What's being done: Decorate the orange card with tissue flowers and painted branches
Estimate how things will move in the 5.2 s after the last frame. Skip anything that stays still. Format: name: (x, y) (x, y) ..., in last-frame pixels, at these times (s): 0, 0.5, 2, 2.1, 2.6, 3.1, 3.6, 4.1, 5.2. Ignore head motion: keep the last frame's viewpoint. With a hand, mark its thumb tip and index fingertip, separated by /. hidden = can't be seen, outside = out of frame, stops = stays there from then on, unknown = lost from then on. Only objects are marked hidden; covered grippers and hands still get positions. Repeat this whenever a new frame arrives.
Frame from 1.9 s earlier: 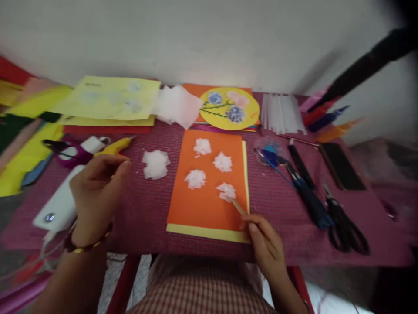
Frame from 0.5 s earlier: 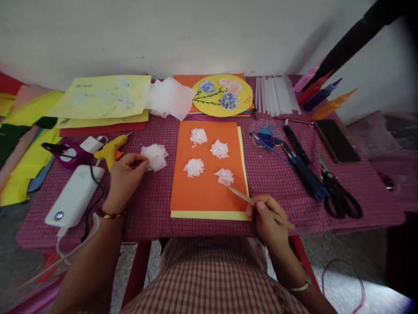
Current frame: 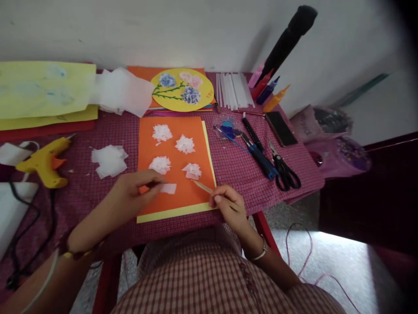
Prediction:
wooden craft stick: (214, 194) (205, 195) (211, 197) (210, 196) (207, 193) (229, 195) (231, 190) (230, 191) (211, 202)
small white tissue square: (168, 188) (176, 185) (190, 173) (190, 173) (189, 169) hidden hidden hidden hidden
left hand: (162, 187)/(166, 188) (172, 182)/(170, 185) (189, 171)/(186, 172) (189, 171)/(187, 173) (186, 162)/(184, 167) (95, 148)/(96, 147) (120, 177)/(121, 178) (117, 169)/(118, 174) (157, 188)/(153, 192)
right hand: (214, 195)/(212, 200) (203, 200)/(198, 204) (212, 199)/(207, 203) (210, 199)/(205, 203) (205, 196)/(199, 198) (230, 191)/(227, 199) (233, 188)/(229, 192) (231, 189)/(227, 194) (210, 206)/(199, 204)

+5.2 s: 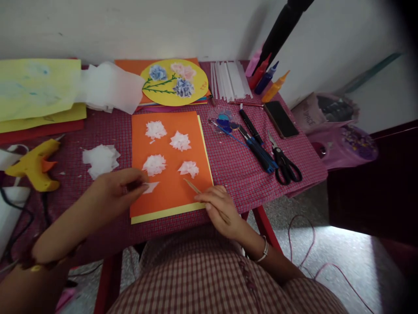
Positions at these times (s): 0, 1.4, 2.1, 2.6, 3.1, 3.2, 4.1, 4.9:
wooden craft stick: (206, 200) (204, 192) (204, 186) (205, 192) (200, 186) (201, 185) (219, 195) (220, 195)
small white tissue square: (151, 187) (177, 174) (184, 177) (184, 171) (186, 167) hidden hidden hidden
left hand: (149, 187)/(146, 192) (177, 170)/(183, 173) (184, 173)/(180, 176) (186, 167)/(185, 167) (179, 146)/(177, 149) (165, 141)/(164, 142) (98, 171)/(104, 172) (93, 169)/(91, 178)
right hand: (206, 204)/(194, 202) (203, 196)/(194, 197) (204, 192)/(194, 190) (204, 196)/(195, 195) (200, 195)/(191, 193) (200, 195)/(192, 192) (215, 192)/(212, 196) (214, 191)/(211, 194)

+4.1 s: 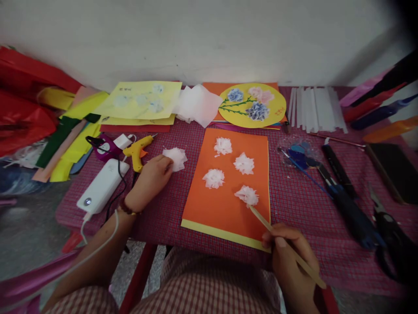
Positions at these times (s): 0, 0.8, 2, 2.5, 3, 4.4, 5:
wooden craft stick: (284, 244) (284, 244) (276, 231) (236, 219) (264, 246) (276, 246) (256, 221)
small white tissue square: hidden hidden (167, 162) (212, 220) (226, 195) (244, 196) hidden
left hand: (170, 167)/(173, 169) (168, 165)/(164, 171) (164, 162)/(161, 166) (211, 217)/(209, 215) (219, 191)/(214, 192) (245, 192)/(245, 193) (241, 169)/(240, 171)
right hand: (277, 238)/(272, 240) (276, 235)/(269, 235) (279, 240)/(264, 232) (214, 221)/(222, 222) (260, 252)/(247, 231) (265, 239)/(257, 228) (253, 230)/(243, 219)

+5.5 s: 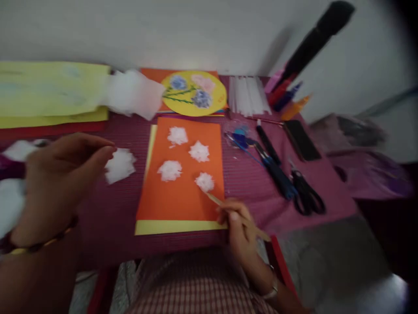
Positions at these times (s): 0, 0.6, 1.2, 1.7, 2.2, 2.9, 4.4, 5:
wooden craft stick: (238, 216) (240, 213) (241, 215) (242, 217) (240, 208) (235, 191) (245, 193) (231, 197)
small white tissue square: hidden hidden hidden (107, 158) (186, 167) (190, 180) (208, 186) (207, 182)
left hand: (122, 150)/(119, 148) (100, 163)/(105, 168) (100, 162)/(91, 168) (118, 167)/(110, 170) (188, 166)/(183, 175) (192, 178)/(188, 182) (202, 180)/(202, 183) (199, 178)/(200, 176)
right hand: (233, 213)/(223, 212) (236, 210)/(230, 209) (234, 210)/(225, 210) (237, 212)/(225, 213) (234, 206)/(227, 204) (230, 187)/(223, 189) (239, 187)/(231, 187) (224, 196)/(215, 192)

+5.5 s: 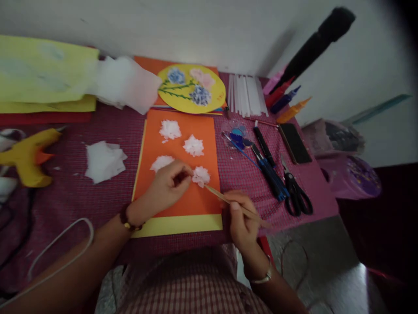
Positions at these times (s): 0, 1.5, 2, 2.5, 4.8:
wooden craft stick: (234, 204) (248, 199) (241, 202) (228, 190) (247, 192)
small white tissue square: hidden (94, 170) (191, 173) (181, 203) hidden
left hand: (190, 176)/(193, 179) (89, 173)/(85, 165) (190, 171)/(183, 174) (182, 197)/(175, 201) (87, 171)/(92, 164)
right hand: (234, 203)/(225, 201) (237, 193)/(233, 193) (234, 196)/(226, 196) (221, 186)/(214, 186) (239, 189)/(237, 188)

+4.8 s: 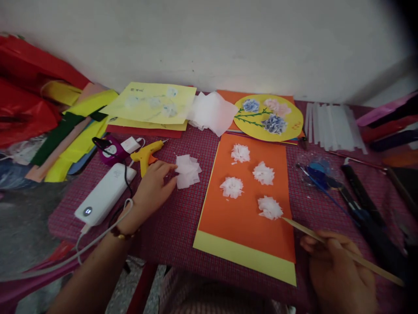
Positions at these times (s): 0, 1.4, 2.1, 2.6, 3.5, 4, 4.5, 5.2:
wooden craft stick: (340, 249) (302, 255) (296, 255) (325, 265) (325, 262) (303, 258) (327, 261) (324, 253)
small white tissue square: hidden (259, 197) (257, 203) (254, 223) (265, 212) (265, 209) hidden hidden
left hand: (176, 176)/(178, 171) (262, 198)/(251, 195) (260, 201)/(249, 202) (259, 217)/(251, 222) (269, 211)/(263, 213) (249, 204)/(261, 202) (259, 237)/(260, 240) (178, 174)/(179, 176)
right hand: (325, 240)/(318, 237) (297, 253)/(285, 242) (289, 250)/(276, 241) (315, 256)/(300, 246) (321, 258)/(303, 248) (293, 247)/(281, 238) (317, 251)/(304, 244) (316, 244)/(307, 241)

